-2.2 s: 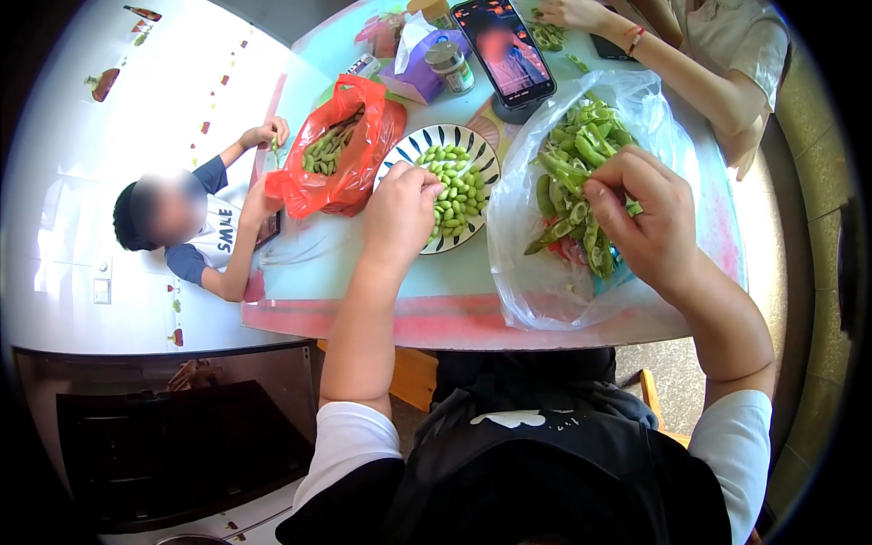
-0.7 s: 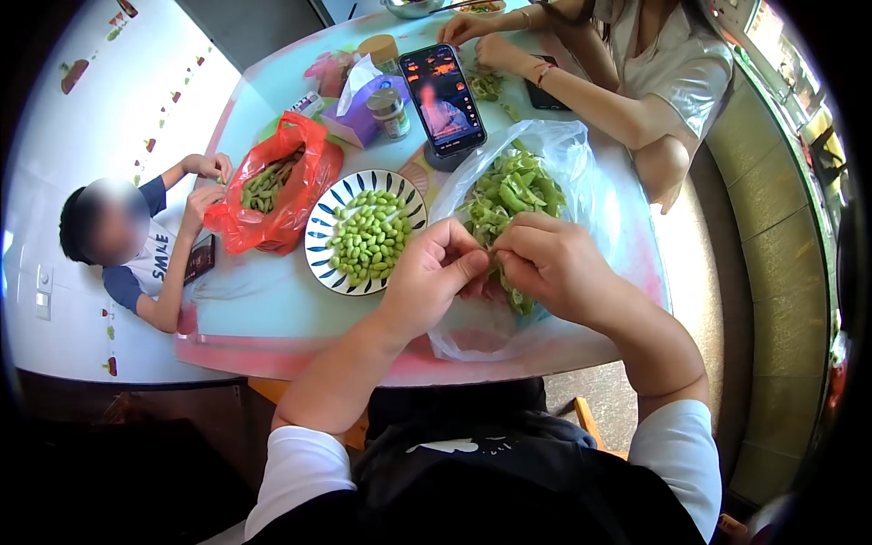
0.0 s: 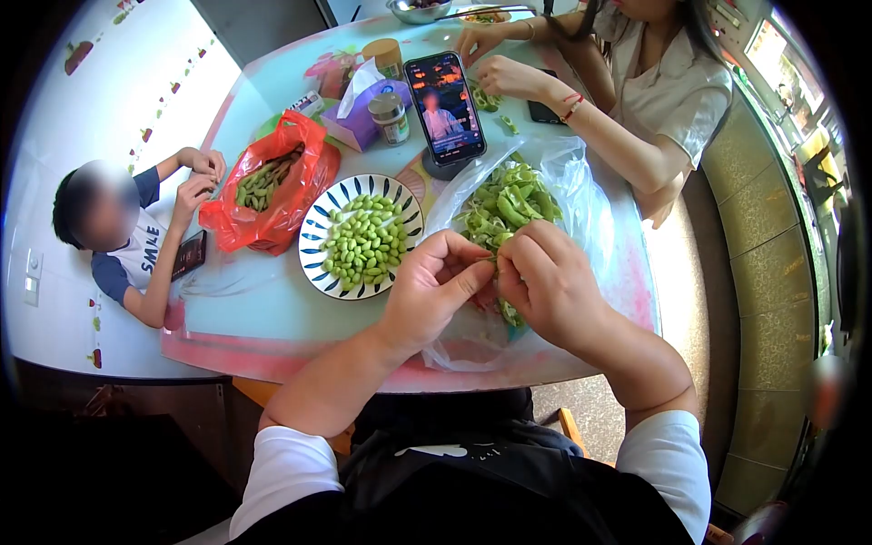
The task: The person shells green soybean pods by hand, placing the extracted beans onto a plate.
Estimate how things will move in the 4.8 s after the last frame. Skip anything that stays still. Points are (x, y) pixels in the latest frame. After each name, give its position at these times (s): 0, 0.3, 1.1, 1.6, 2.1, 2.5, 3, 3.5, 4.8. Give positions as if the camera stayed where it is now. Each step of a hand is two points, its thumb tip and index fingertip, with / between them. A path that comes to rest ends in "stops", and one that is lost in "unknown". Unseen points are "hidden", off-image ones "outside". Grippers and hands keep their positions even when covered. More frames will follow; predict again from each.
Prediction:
green soybean pod: (495, 256) (488, 261) (494, 261) (492, 263) (489, 269) (491, 268) (504, 240) hidden hidden
left hand: (488, 269)/(484, 257) (485, 272)/(483, 256) (488, 277)/(488, 253) (487, 274)/(487, 261) (472, 268)/(475, 253) (476, 279)/(474, 273) (470, 283)/(465, 282) (500, 312)/(510, 292) (494, 321)/(527, 295)
right hand: (504, 276)/(513, 268) (501, 270)/(511, 264) (510, 251)/(513, 242) (498, 270)/(500, 254) (500, 273)/(497, 259) (494, 281)/(501, 264) (507, 245)/(506, 228) (526, 227)/(515, 219) (542, 193)/(529, 207)

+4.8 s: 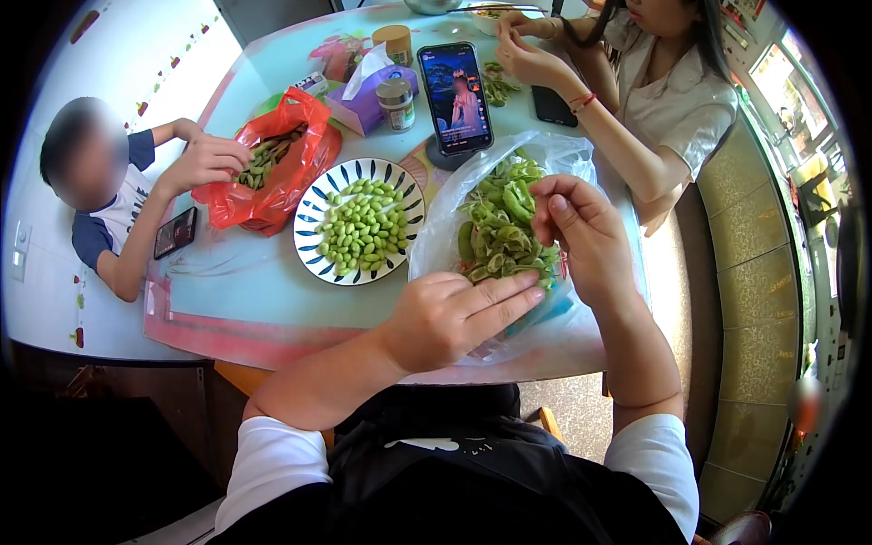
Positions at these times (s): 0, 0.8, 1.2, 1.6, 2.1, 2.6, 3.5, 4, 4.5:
left hand: (497, 314)/(533, 290) (503, 332)/(524, 311) (499, 384)/(527, 385) (501, 358)/(530, 350) (517, 376)/(544, 360) (501, 395)/(535, 368) (503, 276)/(496, 255) (501, 283)/(498, 268) (498, 255)/(501, 252)
right hand: (553, 190)/(540, 202) (532, 214)/(524, 217) (421, 238)/(404, 227) (286, 158)/(291, 161) (278, 174)/(277, 166) (261, 177)/(264, 170) (520, 281)/(515, 266) (519, 294)/(516, 294) (514, 271)/(526, 269)

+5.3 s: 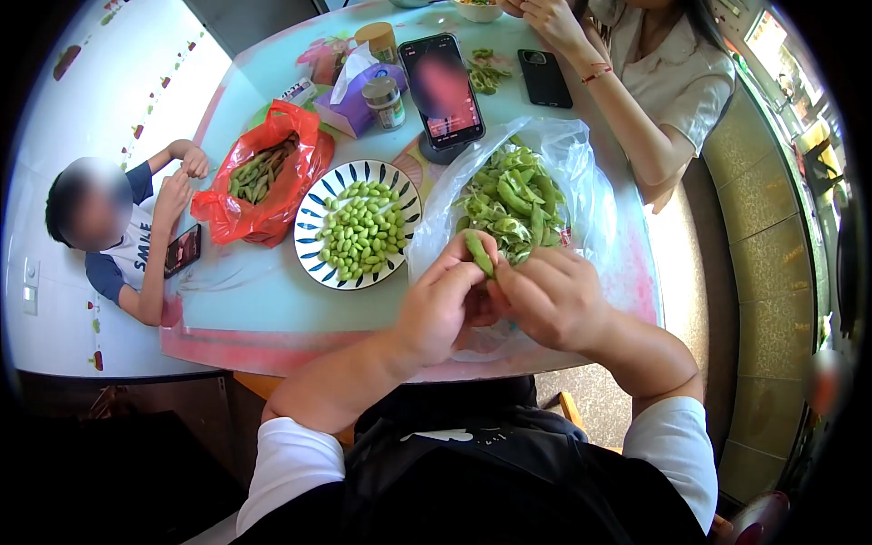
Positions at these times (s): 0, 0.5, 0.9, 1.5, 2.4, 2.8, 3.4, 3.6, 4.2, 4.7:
green soybean pod: (480, 255) (499, 252) (501, 268) (507, 271) (507, 268) (499, 272) (499, 263) (501, 263) (475, 247) (494, 262)
left hand: (482, 255)/(498, 238) (473, 248)/(487, 236) (495, 271)/(493, 263) (504, 277)/(497, 271) (508, 278)/(495, 298) (503, 286)/(492, 285) (492, 275)/(483, 264) (496, 280)/(494, 254) (470, 252)/(476, 251) (493, 262)/(491, 256)
right hand: (503, 285)/(511, 280) (520, 272)/(530, 267) (514, 282)/(516, 269) (520, 286)/(521, 277) (511, 280)/(510, 283) (511, 276)/(516, 279) (512, 277)/(518, 275) (513, 282)/(522, 275) (537, 231)/(541, 200) (503, 269)/(500, 252)

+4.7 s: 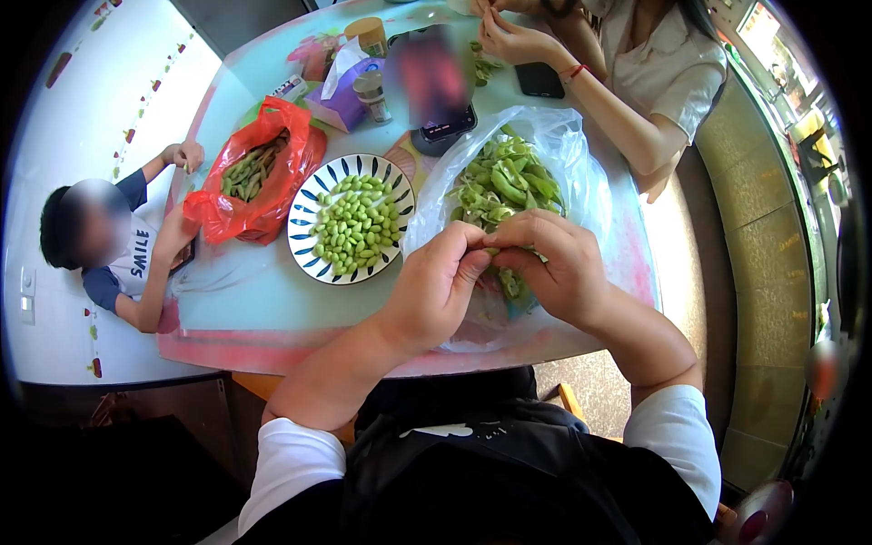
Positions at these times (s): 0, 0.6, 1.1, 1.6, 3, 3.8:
left hand: (488, 251)/(486, 245) (477, 257)/(487, 264) (489, 261)/(483, 262) (498, 269)/(480, 276) (494, 280)/(482, 249) (505, 285)/(496, 272)
right hand: (498, 258)/(495, 240) (491, 264)/(496, 245) (499, 271)/(500, 258) (500, 249)/(500, 237) (522, 239)/(509, 217) (530, 235)/(526, 253)

